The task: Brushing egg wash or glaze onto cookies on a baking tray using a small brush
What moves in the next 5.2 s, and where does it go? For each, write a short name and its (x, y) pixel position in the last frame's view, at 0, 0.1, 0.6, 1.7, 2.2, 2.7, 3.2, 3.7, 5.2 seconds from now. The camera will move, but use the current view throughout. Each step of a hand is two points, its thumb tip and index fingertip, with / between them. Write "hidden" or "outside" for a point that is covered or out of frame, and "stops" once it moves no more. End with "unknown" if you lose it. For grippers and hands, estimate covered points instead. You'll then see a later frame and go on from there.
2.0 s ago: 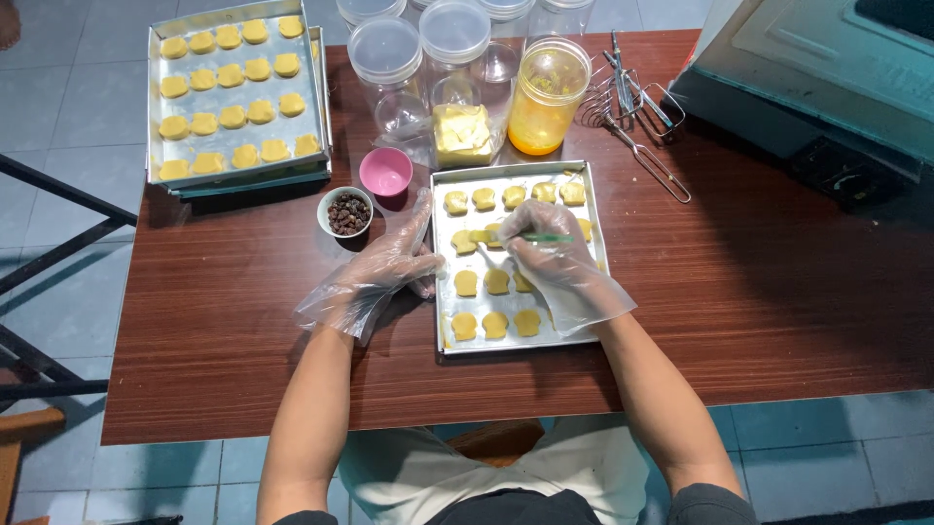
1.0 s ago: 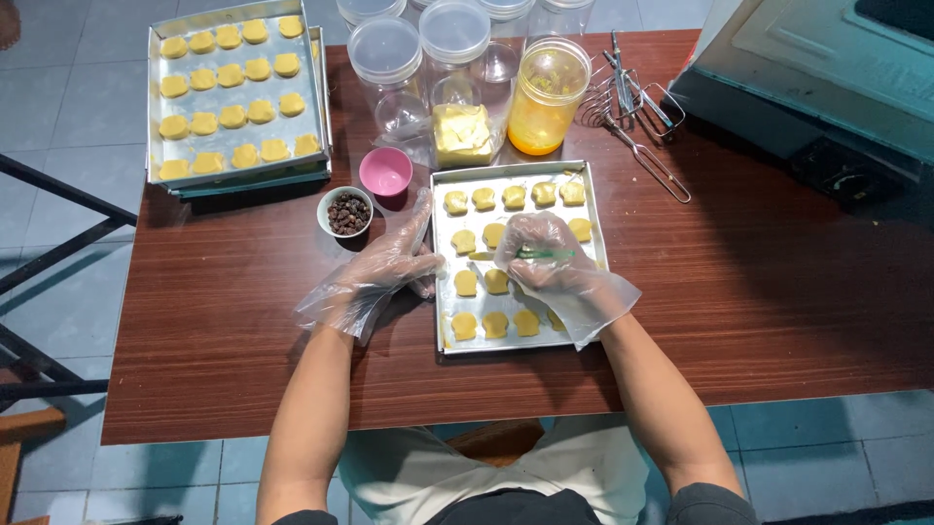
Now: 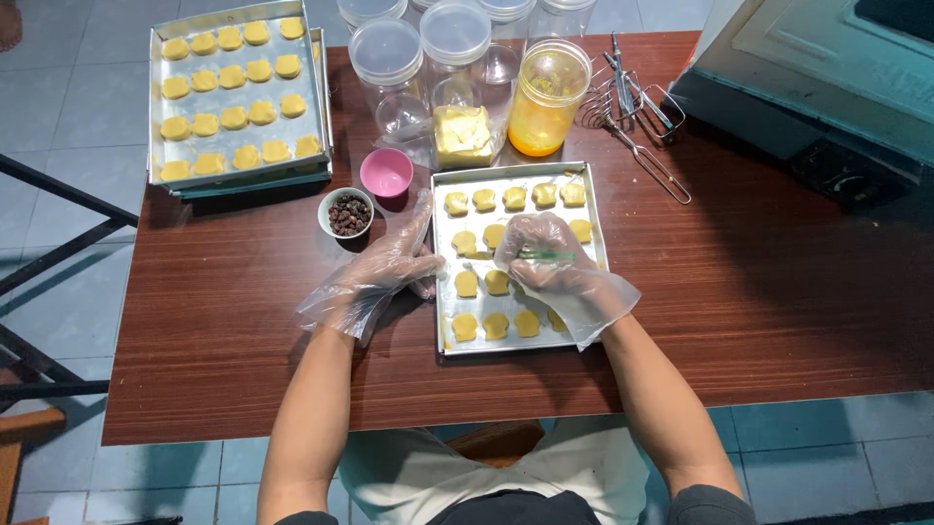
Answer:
small green-handled pastry brush: (521, 255) (519, 245) (518, 243) (515, 245) (511, 245) (511, 245) (519, 237) (565, 177) (551, 81)
right hand: (506, 261)/(505, 260) (508, 252)/(508, 251) (505, 251)/(504, 252) (497, 253)/(499, 254) (496, 256)/(494, 256) (498, 253)/(496, 253) (501, 245)/(499, 235) (548, 184)/(562, 167) (525, 55)/(536, 54)

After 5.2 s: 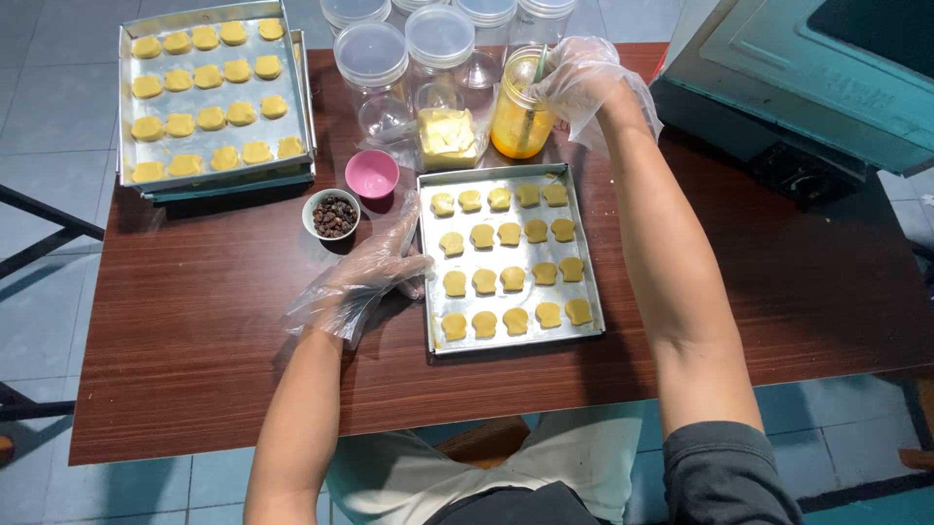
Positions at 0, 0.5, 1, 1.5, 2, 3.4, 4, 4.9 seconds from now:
small green-handled pastry brush: (536, 85) (538, 79) (537, 81) (541, 78) (548, 69) (554, 71) (551, 63) (547, 163)
left hand: (439, 281)/(431, 209) (437, 275)/(429, 206) (433, 273)/(425, 204) (434, 272)/(423, 203) (434, 276)/(423, 203) (439, 275)/(426, 202) (434, 263)/(419, 187) (436, 270)/(425, 197)
right hand: (511, 59)/(521, 58) (517, 69)/(527, 68) (514, 67)/(524, 66) (517, 65)/(528, 65) (538, 54)/(549, 56) (554, 38)/(565, 43) (552, 29)/(557, 41) (541, 160)/(550, 148)

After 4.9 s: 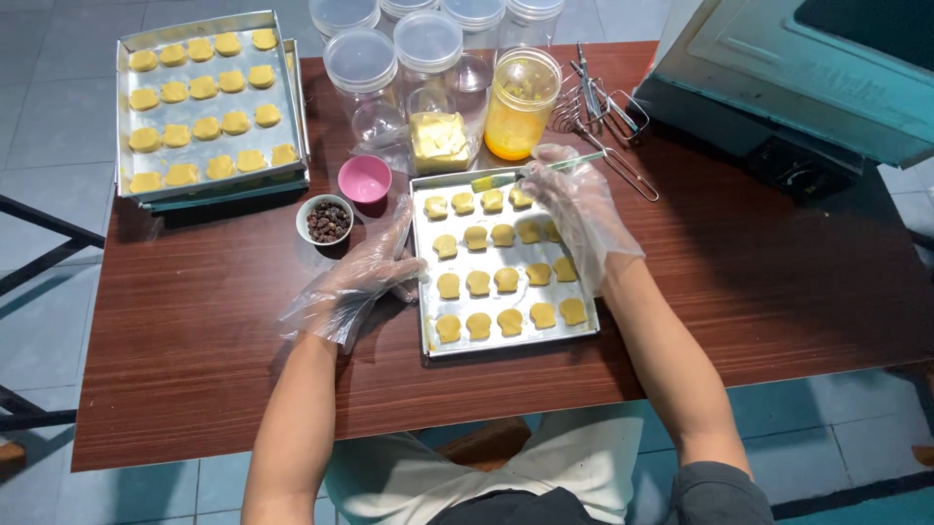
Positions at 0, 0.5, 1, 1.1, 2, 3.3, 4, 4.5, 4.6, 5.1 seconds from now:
small green-handled pastry brush: (537, 169) (535, 201) (533, 210) (528, 214) (537, 218) (527, 239) (532, 213) (516, 245) (514, 253) (514, 256)
right hand: (531, 166)/(540, 154) (508, 200)/(518, 189) (497, 216)/(508, 205) (490, 221)/(504, 207) (498, 228)/(510, 217) (512, 242)/(507, 243) (488, 231)/(499, 219) (499, 240)/(494, 239) (503, 239)/(492, 234) (495, 264)/(486, 251)

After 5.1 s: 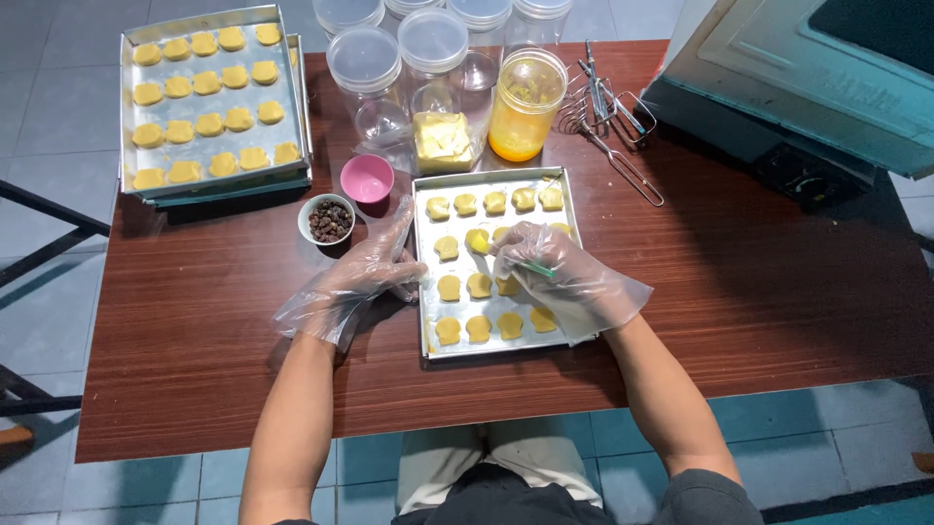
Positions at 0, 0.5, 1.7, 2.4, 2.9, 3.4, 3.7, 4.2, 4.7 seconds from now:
small green-handled pastry brush: (517, 258) (534, 219) (529, 224) (519, 254) (519, 253) (523, 242) (534, 235) stops
right hand: (498, 267)/(489, 253) (504, 232)/(511, 219) (497, 238)/(500, 227) (510, 257)/(509, 269) (504, 257)/(505, 267) (505, 244)/(510, 254) (509, 239)/(516, 250) (510, 237)/(514, 249) (517, 229)/(513, 234)

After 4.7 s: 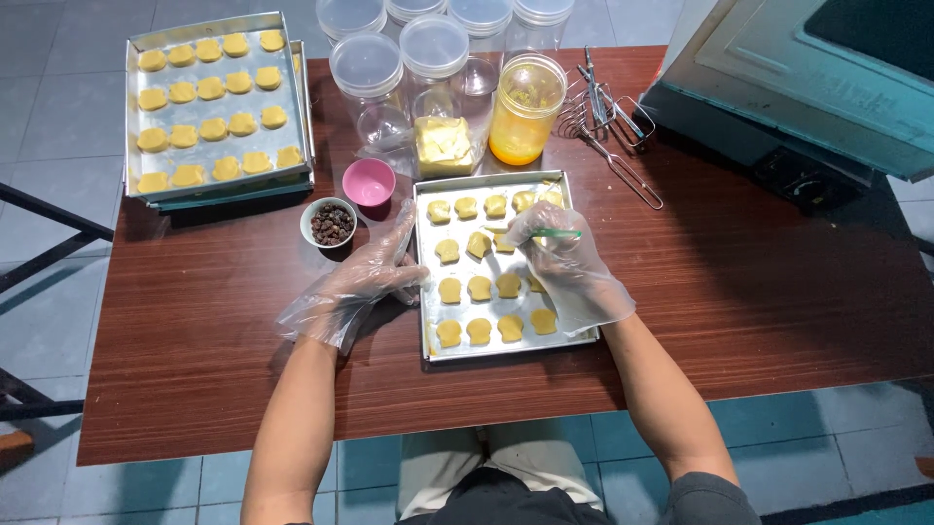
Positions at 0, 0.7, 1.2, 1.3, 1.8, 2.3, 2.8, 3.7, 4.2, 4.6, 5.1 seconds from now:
small green-handled pastry brush: (534, 232) (521, 239) (526, 235) (529, 236) (519, 249) (535, 237) (532, 239) (525, 244) (519, 246) (529, 236) (533, 236)
right hand: (518, 231)/(514, 236) (504, 243)/(501, 246) (505, 237)/(509, 243) (505, 239)/(509, 245) (502, 253)/(505, 261) (518, 238)/(521, 246) (507, 241)/(512, 251) (507, 249)/(509, 249) (497, 253)/(503, 257) (505, 240)/(510, 246) (515, 237)/(517, 241)

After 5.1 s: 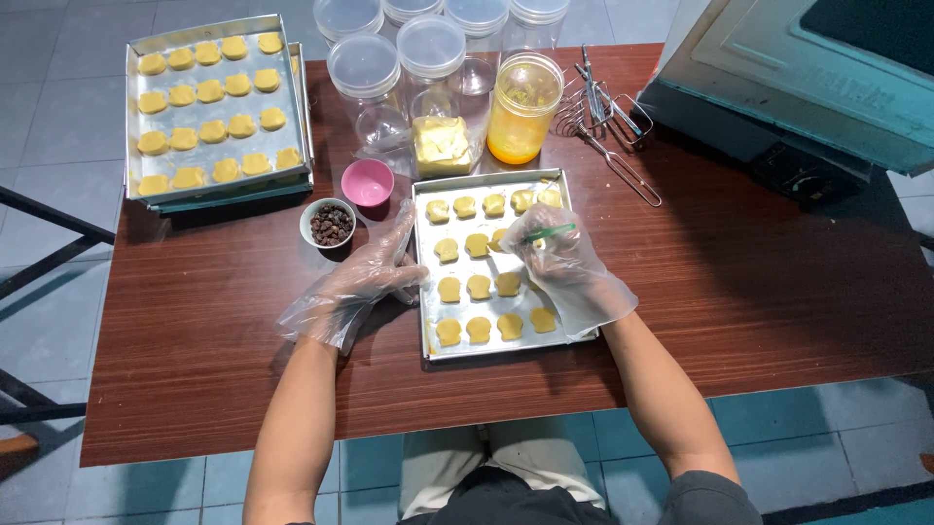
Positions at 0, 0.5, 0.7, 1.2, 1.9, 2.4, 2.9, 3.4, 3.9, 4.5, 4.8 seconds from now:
small green-handled pastry brush: (531, 235) (533, 224) (539, 219) (535, 225) (530, 224) (524, 228) (513, 231) (514, 230) (526, 227) (526, 230) (516, 236)
right hand: (514, 236)/(515, 241) (509, 231)/(510, 227) (517, 224)/(520, 220) (506, 239)/(516, 225) (505, 234)/(514, 221) (501, 238)/(507, 228) (499, 239)/(504, 229) (493, 239)/(496, 233) (506, 226)/(509, 225) (504, 231)/(506, 232) (495, 242)/(497, 243)

